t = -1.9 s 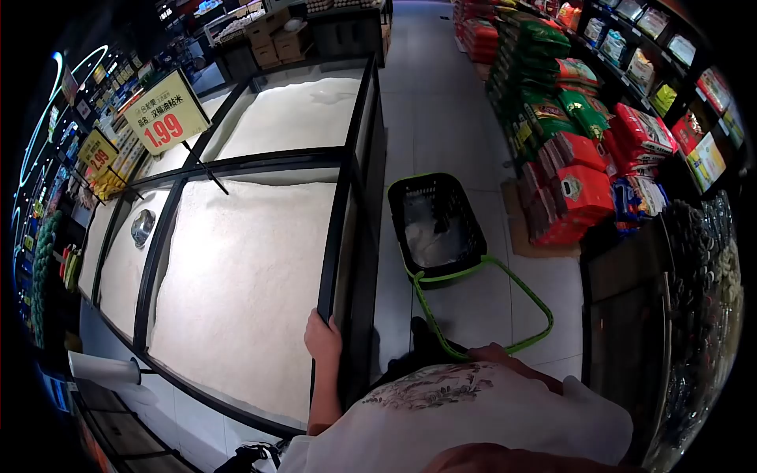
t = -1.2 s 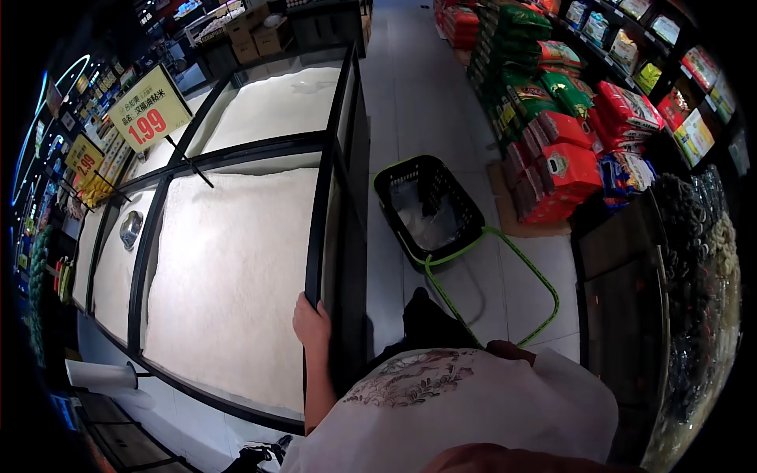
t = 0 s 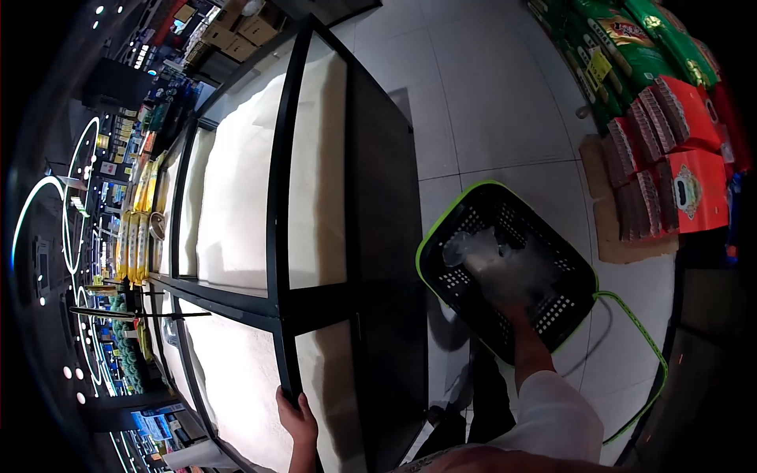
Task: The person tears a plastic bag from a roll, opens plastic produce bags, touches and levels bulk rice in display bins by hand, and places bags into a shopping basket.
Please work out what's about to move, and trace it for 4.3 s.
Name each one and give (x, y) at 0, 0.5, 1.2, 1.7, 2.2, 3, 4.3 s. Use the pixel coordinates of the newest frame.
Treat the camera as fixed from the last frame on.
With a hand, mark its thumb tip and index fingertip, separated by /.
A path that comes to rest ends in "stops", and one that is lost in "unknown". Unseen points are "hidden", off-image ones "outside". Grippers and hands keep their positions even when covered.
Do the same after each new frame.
clear plastic bag for rice: (506, 272) (518, 275) (491, 437) hidden (159, 432) (230, 426) (234, 437)
left hand: (301, 396)/(281, 388) (302, 400)/(283, 392) (308, 409)/(283, 398) (287, 453)/(321, 436) (215, 437)/(217, 417) (221, 446)/(225, 444) (199, 455)/(203, 442)
right hand: (494, 302)/(501, 291) (512, 305)/(514, 305) (514, 433)/(507, 440) unknown

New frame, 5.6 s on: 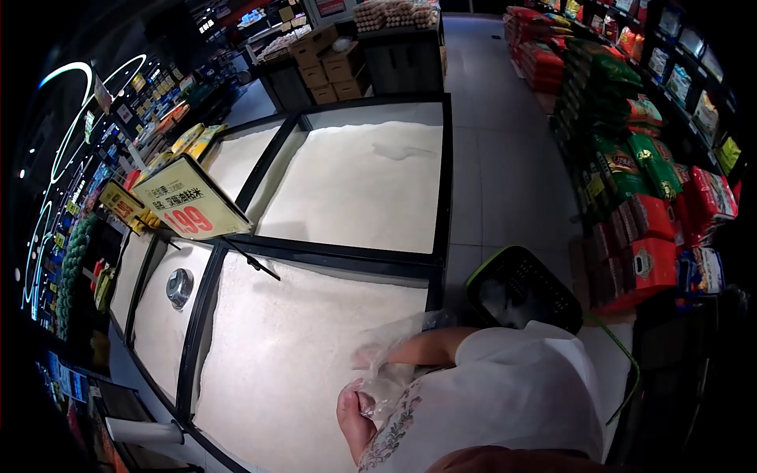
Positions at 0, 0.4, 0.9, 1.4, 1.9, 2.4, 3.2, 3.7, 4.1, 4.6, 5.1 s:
clear plastic bag for rice: (393, 367) (384, 365) (380, 370) (347, 392) (345, 391) (354, 390) (346, 386) (346, 380) (371, 372) (361, 374) (331, 391)
left hand: (348, 392)/(361, 384) (358, 392)/(366, 395) (347, 394)/(354, 403) (296, 407)/(306, 409) (299, 407)/(309, 408) (301, 405)/(312, 408) (276, 410)/(286, 410) (273, 420)/(282, 420) (332, 395)/(340, 400) (389, 399)/(343, 387) (326, 393)/(326, 386)
right hand: (361, 368)/(359, 366) (357, 368)/(356, 367) (354, 363)/(356, 362) (343, 382)/(335, 373) (343, 392)/(328, 382) (356, 369)/(347, 370) (400, 399)/(377, 384) (410, 372)/(402, 364) (369, 374)/(352, 364) (337, 382)/(339, 377) (375, 411)/(363, 405)

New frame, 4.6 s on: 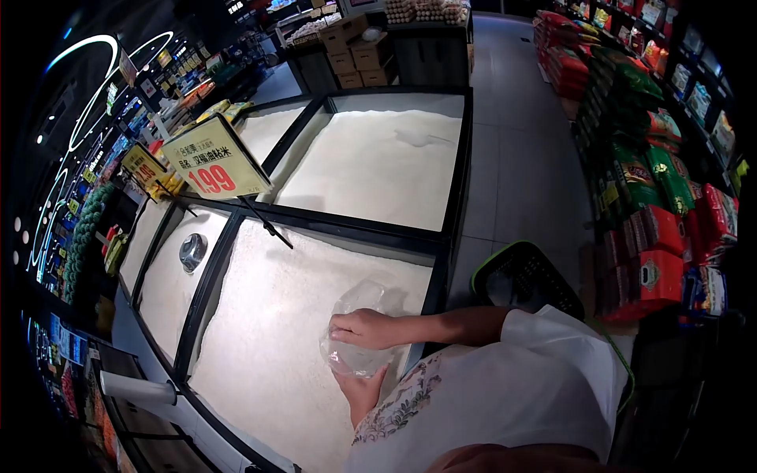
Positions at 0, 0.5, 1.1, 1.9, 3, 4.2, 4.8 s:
clear plastic bag for rice: (361, 335) (330, 355) (306, 394) (475, 441) outside outside outside
left hand: (385, 366)/(341, 349) (324, 356)/(325, 350) (300, 367)/(286, 355) (511, 448)/(498, 435) outside outside (171, 471)/outside
right hand: (336, 337)/(339, 334) (369, 374)/(358, 366) (395, 381)/(387, 332) (490, 442)/(479, 437) outside outside outside

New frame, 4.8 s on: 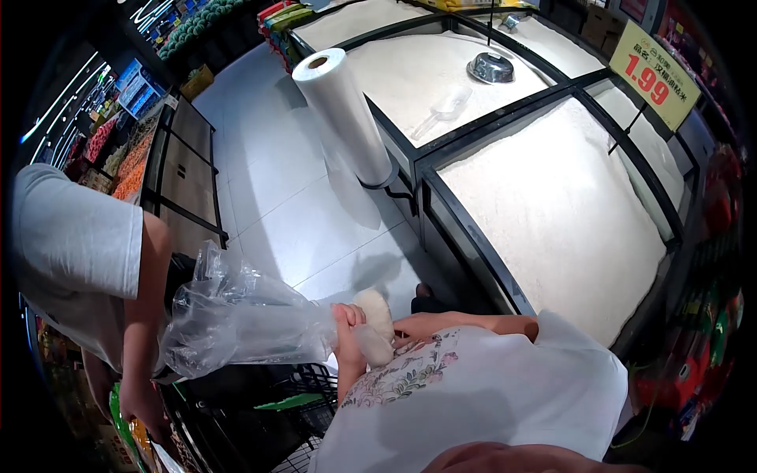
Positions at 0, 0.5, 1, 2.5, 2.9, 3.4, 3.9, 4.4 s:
clear plastic bag for rice: (296, 325) (280, 210) (251, 142) (354, 49) (367, 49) (377, 56) (376, 55) (374, 46)
left hand: (333, 305)/(352, 321) (309, 192)/(322, 209) (273, 129)/(278, 143) (363, 35)/(359, 37) (368, 46)/(373, 54) (364, 63)/(369, 70) (359, 72)/(356, 73) (361, 49)/(354, 51)
right hand: (395, 349)/(395, 340) (369, 247)/(364, 235) (302, 177)/(296, 180) (369, 57)/(367, 57) (384, 41)/(381, 39) (386, 55)/(397, 59) (385, 56)/(383, 59) (380, 62)/(374, 67)

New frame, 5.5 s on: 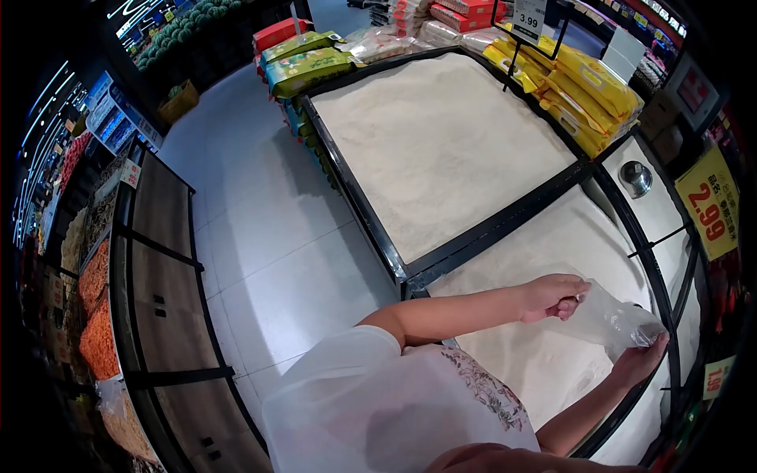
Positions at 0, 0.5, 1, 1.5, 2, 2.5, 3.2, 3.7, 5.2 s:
clear plastic bag for rice: (609, 319) (587, 321) (569, 300) (650, 285) (641, 285) (651, 382) outside outside (567, 430)
left hand: (588, 283)/(576, 297) (563, 268)/(557, 282) (575, 308)/(564, 321) (528, 298)/(522, 309) (500, 297)/(496, 305) (505, 334)/(524, 316) (587, 286)/(591, 272) (562, 393)/(568, 386) (563, 415)/(609, 401)
right hand: (664, 337)/(657, 324) (592, 363)/(601, 361) (546, 326)/(587, 306) (697, 307)/(694, 296) (672, 316)/(679, 307) (664, 438)/(672, 426) outside outside (549, 424)/(575, 431)

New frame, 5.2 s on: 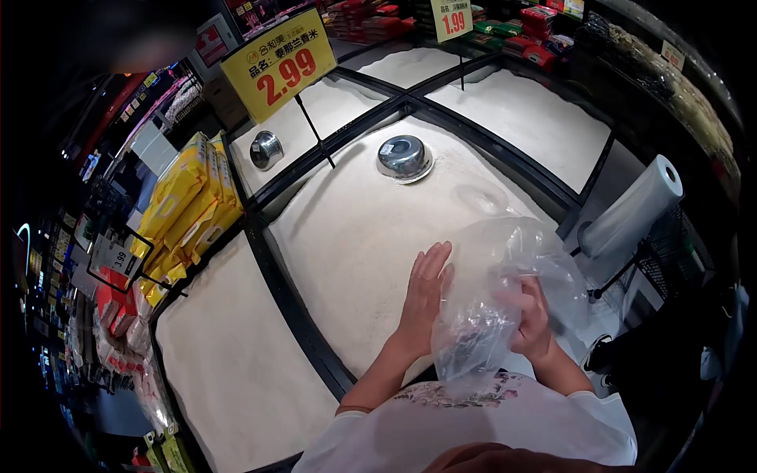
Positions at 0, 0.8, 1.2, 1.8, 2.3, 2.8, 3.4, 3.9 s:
clear plastic bag for rice: (497, 296) (653, 357) (669, 333) (644, 238) (643, 169) (650, 139) (631, 115) (643, 129)
left hand: (478, 308)/(463, 261) (641, 371)/(644, 360) (669, 340)/(672, 326) (648, 247)/(643, 243) (655, 181)/(640, 172) (646, 133)/(648, 137) (622, 97)/(620, 96) (648, 110)/(644, 99)
right hand: (489, 317)/(498, 290) (673, 383)/(687, 367) (686, 337)/(683, 331) (656, 238)/(648, 217) (648, 172)/(645, 158) (655, 147)/(653, 138) (644, 135)/(641, 133) (650, 129)/(648, 127)

